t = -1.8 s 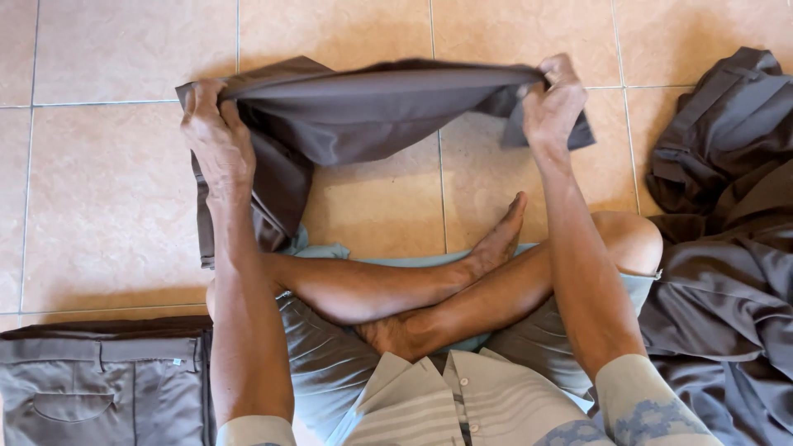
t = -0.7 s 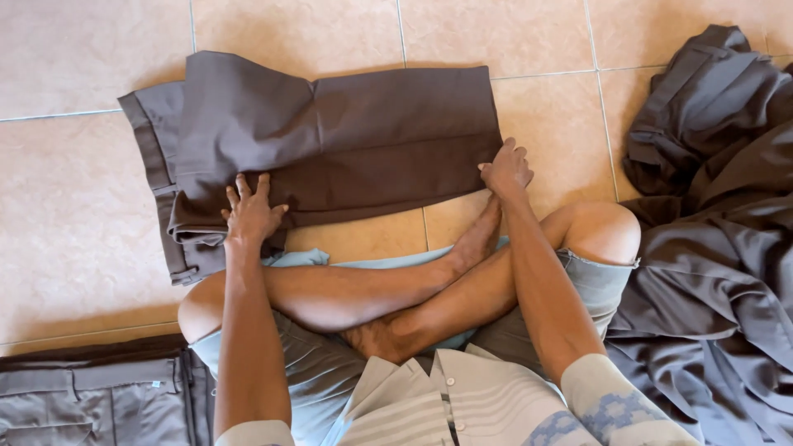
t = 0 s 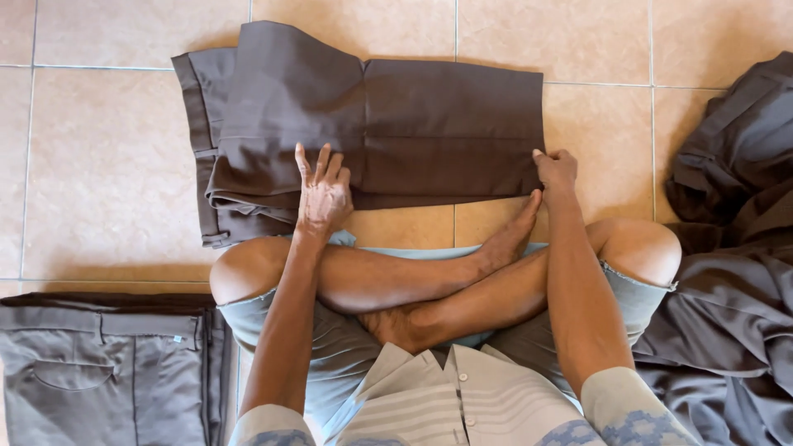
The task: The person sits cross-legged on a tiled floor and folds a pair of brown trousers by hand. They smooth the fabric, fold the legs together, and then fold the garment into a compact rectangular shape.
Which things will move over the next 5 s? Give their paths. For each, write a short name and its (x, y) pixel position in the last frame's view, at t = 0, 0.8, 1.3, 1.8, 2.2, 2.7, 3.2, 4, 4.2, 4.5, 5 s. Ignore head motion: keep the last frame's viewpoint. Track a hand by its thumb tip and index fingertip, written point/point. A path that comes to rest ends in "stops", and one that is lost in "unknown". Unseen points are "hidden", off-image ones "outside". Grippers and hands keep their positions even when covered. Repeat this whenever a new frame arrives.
brown trousers: (353, 136) (344, 138) (345, 136) (306, 135) (317, 132) (370, 141) (371, 138) (336, 136) (355, 138) (371, 136) (368, 137)
left hand: (344, 181)/(344, 180) (342, 194)/(314, 163) (372, 202)/(361, 170) (375, 203)/(362, 169) (381, 202)/(368, 169) (402, 203)/(385, 172) (367, 197)/(328, 171) (378, 182)/(323, 153) (374, 180)/(322, 159) (372, 207)/(328, 165) (372, 210)/(328, 166)
right hand: (533, 152)/(545, 156) (530, 149)/(536, 154) (537, 144)/(545, 141) (452, 129)/(451, 132) (467, 149)/(478, 147) (544, 139)/(575, 133) (539, 150)/(549, 143) (515, 142)/(522, 140) (572, 128)/(586, 126) (507, 131)/(530, 129) (461, 158)/(468, 148)

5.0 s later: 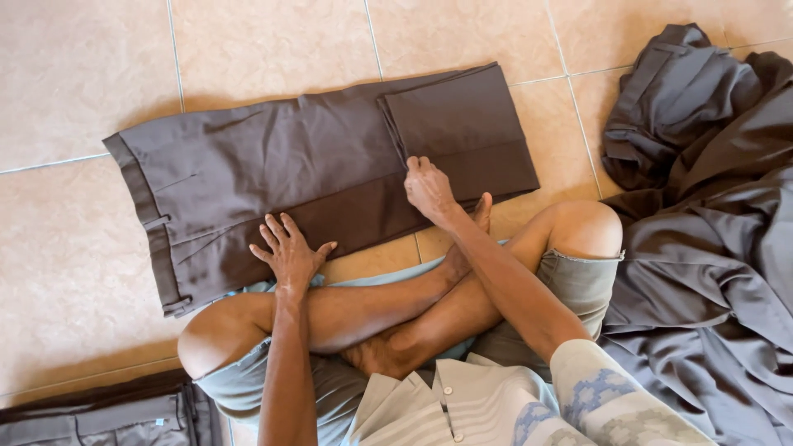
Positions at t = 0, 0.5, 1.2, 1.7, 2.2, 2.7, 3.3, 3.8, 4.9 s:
brown trousers: (316, 180) (310, 181) (305, 179) (307, 177) (304, 178) (302, 173) (301, 174) (290, 178) (261, 185)
left hand: (335, 247)/(284, 215) (334, 244)/(286, 208) (322, 203)/(311, 205) (349, 206)/(343, 208) (352, 206)/(343, 191) (359, 209)/(345, 195) (336, 204)/(331, 209) stops
right hand: (410, 179)/(414, 169) (475, 142)/(479, 134) (486, 134)/(493, 147) (475, 142)/(491, 147) (473, 143)/(482, 144) (473, 122)/(480, 122) (471, 148)/(487, 147) (442, 137)/(449, 130) (393, 166)/(405, 152)

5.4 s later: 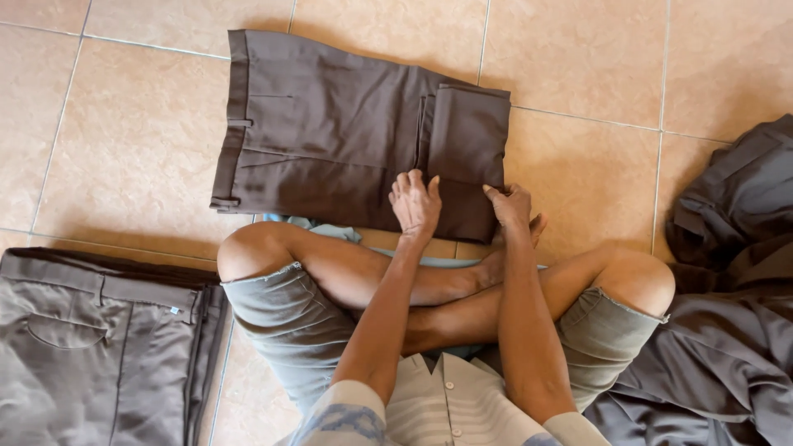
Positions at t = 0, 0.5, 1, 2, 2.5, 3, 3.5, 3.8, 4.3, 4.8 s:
brown trousers: (359, 139) (356, 140) (334, 133) (409, 140) (413, 151) (410, 150) (416, 143) stops
left hand: (438, 179)/(420, 177) (466, 144)/(463, 139) (255, 152)/(246, 154) (331, 152)/(325, 154) (333, 160)/(324, 161) (372, 176)/(348, 144) (373, 161)/(353, 129) (374, 165)/(353, 131) (364, 161)/(347, 132) (349, 169)/(327, 155)
right hand: (484, 187)/(494, 191) (539, 170)/(495, 188) (484, 177)/(483, 183) (489, 170)/(495, 176) (484, 193)/(497, 194) (400, 194)/(412, 162) (473, 138)/(492, 118) (472, 140)/(492, 119) (433, 190)/(456, 161) (431, 188)/(454, 160)

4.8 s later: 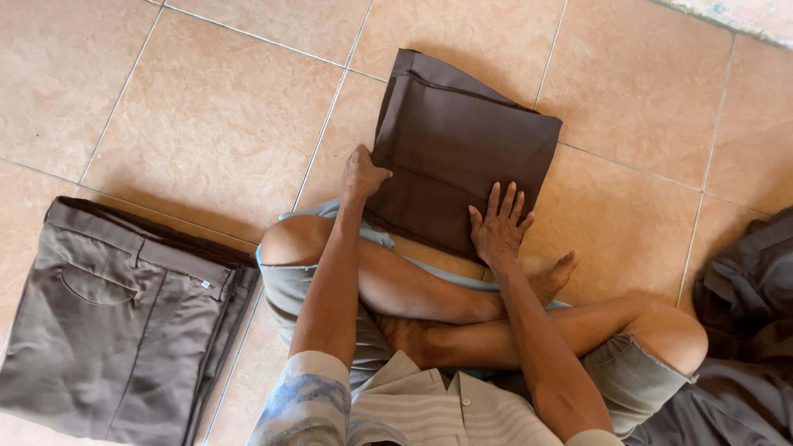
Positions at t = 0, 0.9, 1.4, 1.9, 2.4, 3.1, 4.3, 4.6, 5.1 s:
brown trousers: (458, 159) (490, 166) (485, 137) (474, 152) (486, 155) (477, 163) (479, 161) (479, 161) (472, 160)
left hand: (390, 176)/(371, 159) (509, 309)/(511, 283) (432, 241)/(424, 222) (400, 179)/(390, 165) (420, 215)/(398, 202) (429, 184)/(406, 149) (457, 206)/(430, 156) (455, 207)/(431, 155) (422, 192)/(392, 159)
right hand: (469, 209)/(497, 185) (458, 143)/(465, 133) (563, 155)/(579, 141) (529, 213)/(541, 214) (556, 208)/(586, 186) (544, 220)/(557, 222) (503, 208)/(537, 187) (501, 208)/(536, 189) (530, 210)/(545, 208)

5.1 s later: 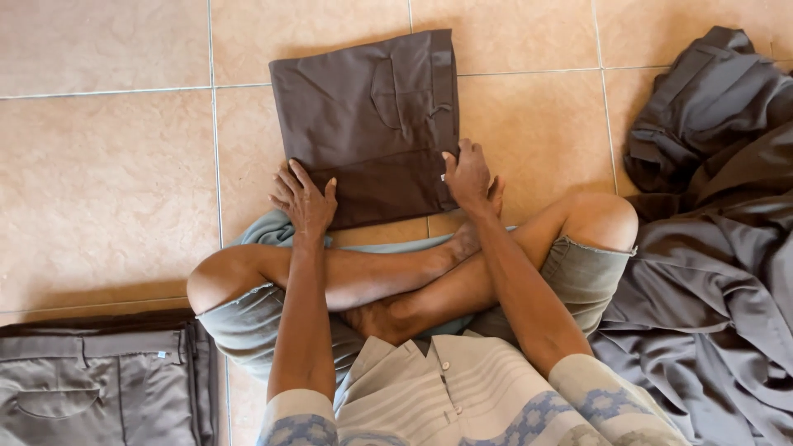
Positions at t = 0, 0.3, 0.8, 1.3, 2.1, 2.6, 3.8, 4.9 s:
brown trousers: (369, 130) (370, 131) (372, 132) (375, 133) (378, 132) (379, 130) (76, 290) (105, 422)
left hand: (334, 181)/(291, 161) (336, 179)/(289, 156) (332, 170)/(299, 154) (314, 164)/(289, 173) (319, 167)/(289, 171) (313, 159)/(290, 151) outside outside
right hand: (445, 155)/(459, 147) (459, 152)/(467, 150) (440, 148)/(470, 129) (447, 139)/(470, 144) (444, 138)/(464, 142) (452, 129)/(458, 124) (77, 213)/(71, 196) (114, 351)/(63, 351)

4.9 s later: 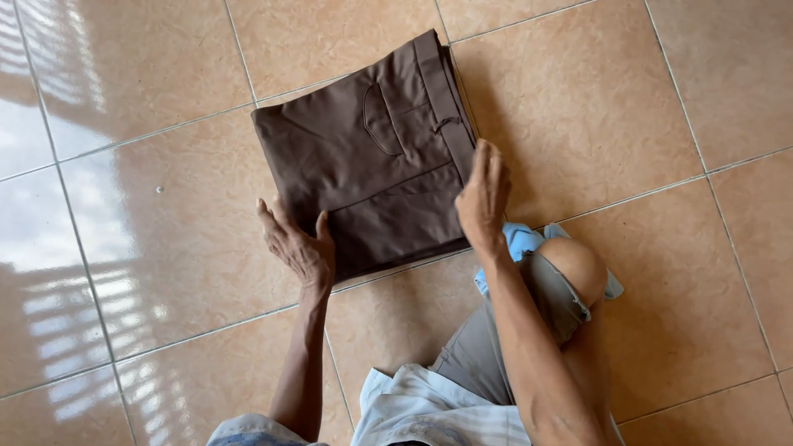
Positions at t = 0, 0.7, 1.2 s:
left hand: (325, 214)/(276, 199) (373, 225)/(323, 197) (442, 214)/(401, 174)
right hand: (472, 173)/(479, 140) (439, 176)/(464, 145) (512, 188)/(548, 158)

